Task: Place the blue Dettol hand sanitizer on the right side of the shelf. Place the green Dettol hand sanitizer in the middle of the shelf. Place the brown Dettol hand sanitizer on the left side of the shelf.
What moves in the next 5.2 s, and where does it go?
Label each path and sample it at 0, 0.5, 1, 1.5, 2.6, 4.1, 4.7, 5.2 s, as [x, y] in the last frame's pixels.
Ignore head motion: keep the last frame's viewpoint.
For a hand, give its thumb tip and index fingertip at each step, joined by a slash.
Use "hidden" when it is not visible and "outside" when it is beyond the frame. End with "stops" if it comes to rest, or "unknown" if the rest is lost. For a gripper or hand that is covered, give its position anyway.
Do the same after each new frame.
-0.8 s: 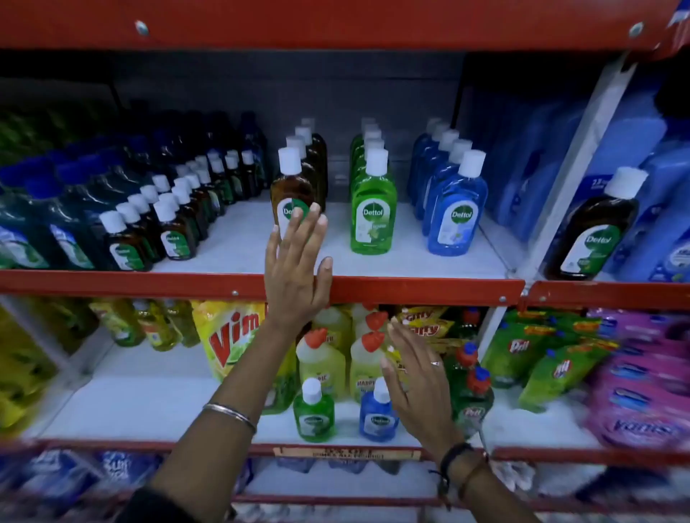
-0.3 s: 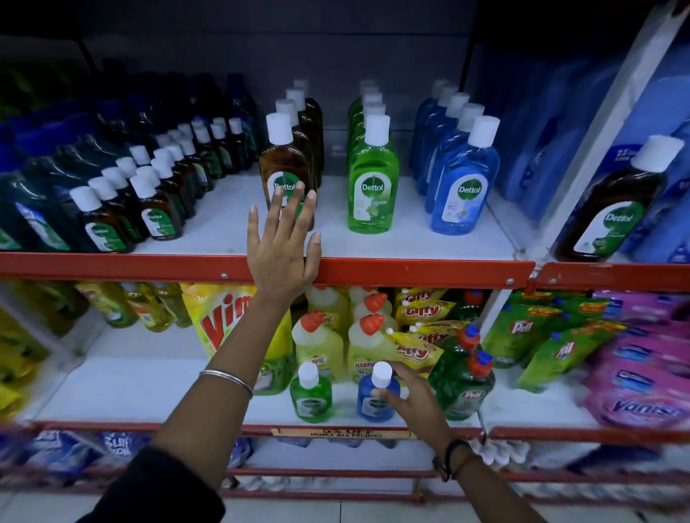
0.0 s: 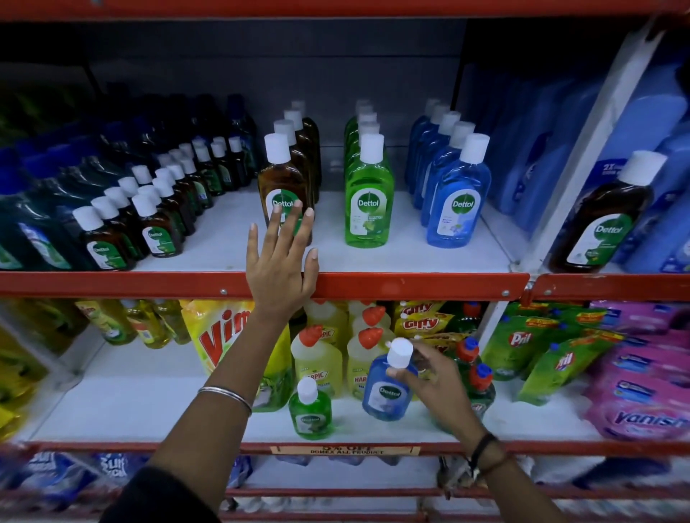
blue Dettol bottle: [388, 384] [474, 234] [466, 222] stops
green Dettol bottle: [309, 411] [309, 411] [309, 411] [309, 411] [338, 368] [366, 220] stops
brown Dettol bottle: [604, 221] [604, 221] [604, 221] [604, 221] [604, 221] [604, 221] [606, 223] [589, 222]
left hand: [311, 242]/[306, 206] [311, 243]/[305, 206] [308, 243]/[303, 208] [306, 248]/[300, 211] [300, 249]/[298, 214] [300, 252]/[295, 217] [298, 252]/[291, 221] [291, 253]/[282, 215]
right hand: [387, 373]/[391, 346] [493, 179]/[502, 161] [472, 174]/[485, 157] [463, 220]/[487, 195] [336, 343]/[343, 317] [535, 176]/[552, 158] [617, 170]/[641, 156] [607, 137]/[658, 132]

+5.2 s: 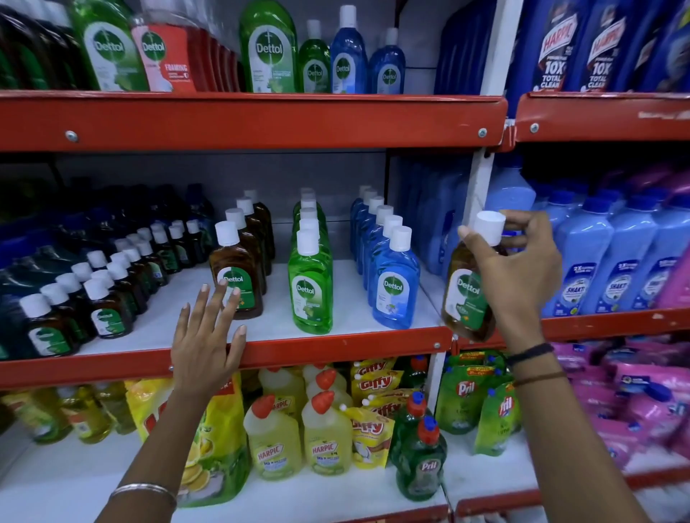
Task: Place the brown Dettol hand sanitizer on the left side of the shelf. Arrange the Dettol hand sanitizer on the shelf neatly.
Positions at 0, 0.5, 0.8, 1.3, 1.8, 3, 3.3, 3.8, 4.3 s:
brown Dettol bottle: [472, 283] [248, 282] [231, 284] [232, 288] [229, 290] stops
left hand: [240, 324]/[233, 290] [172, 327]/[162, 295] [172, 325]/[163, 292] [178, 321]/[171, 291] [170, 304]/[203, 270] [268, 280]/[289, 262] [270, 287]/[289, 266] [356, 291]/[358, 268] [373, 276]/[381, 258]
right hand: [467, 223]/[500, 218] [232, 227]/[261, 212] [209, 243]/[235, 228] [227, 258]/[243, 244] [248, 295]/[251, 279] [342, 280]/[329, 266] [357, 274]/[335, 267] [428, 293]/[425, 272] [437, 279]/[419, 265]

